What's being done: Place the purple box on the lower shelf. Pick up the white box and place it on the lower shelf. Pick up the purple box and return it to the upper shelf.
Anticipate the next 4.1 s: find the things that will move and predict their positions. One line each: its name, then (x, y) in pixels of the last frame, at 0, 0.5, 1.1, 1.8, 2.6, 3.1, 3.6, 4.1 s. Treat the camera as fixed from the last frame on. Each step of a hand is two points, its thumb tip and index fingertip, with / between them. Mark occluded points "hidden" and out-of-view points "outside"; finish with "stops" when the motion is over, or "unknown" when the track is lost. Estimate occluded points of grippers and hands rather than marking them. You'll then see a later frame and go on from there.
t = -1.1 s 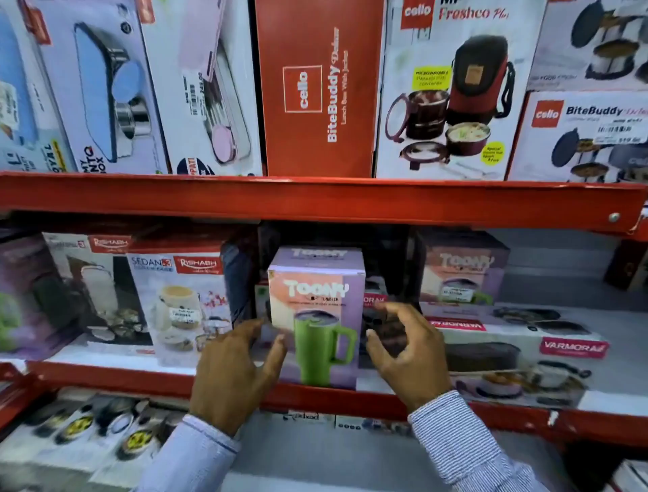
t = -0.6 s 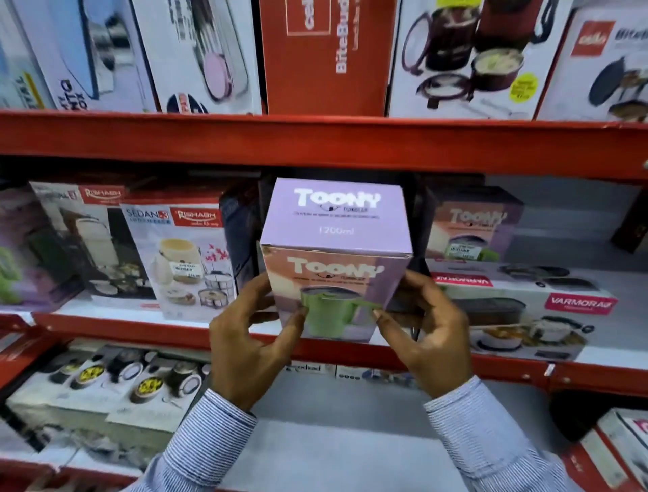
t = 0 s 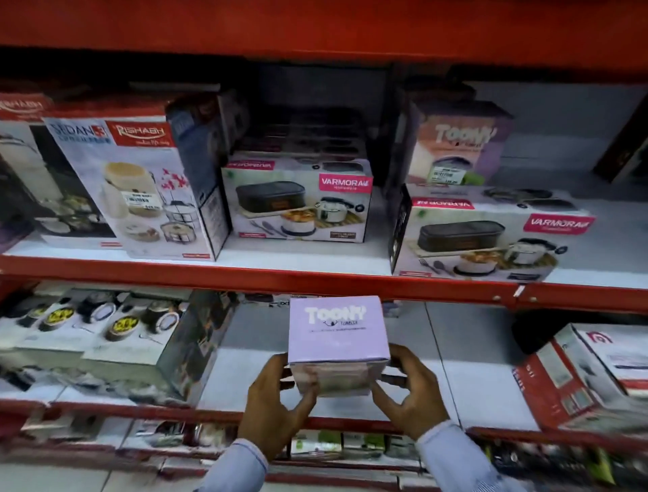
purple Toony tumbler box: (338, 347) (343, 356) (343, 356) (343, 356) (343, 356) (341, 356) (431, 315) (512, 193)
white Varmora lunch box carton: (486, 234) (486, 234) (490, 236) (308, 212) (293, 225) stops
left hand: (317, 384)/(307, 355) (296, 384)/(299, 352) (428, 261)/(389, 219) (254, 231)/(218, 197) (241, 289)/(214, 265) (319, 382)/(312, 339) (380, 367)/(349, 296) (474, 226)/(444, 163)
right hand: (372, 382)/(374, 346) (380, 380)/(378, 349) (539, 252)/(580, 234) (372, 249)/(391, 219) (409, 288)/(407, 268) (364, 381)/(362, 346) (463, 369)/(476, 330) (547, 234)/(551, 193)

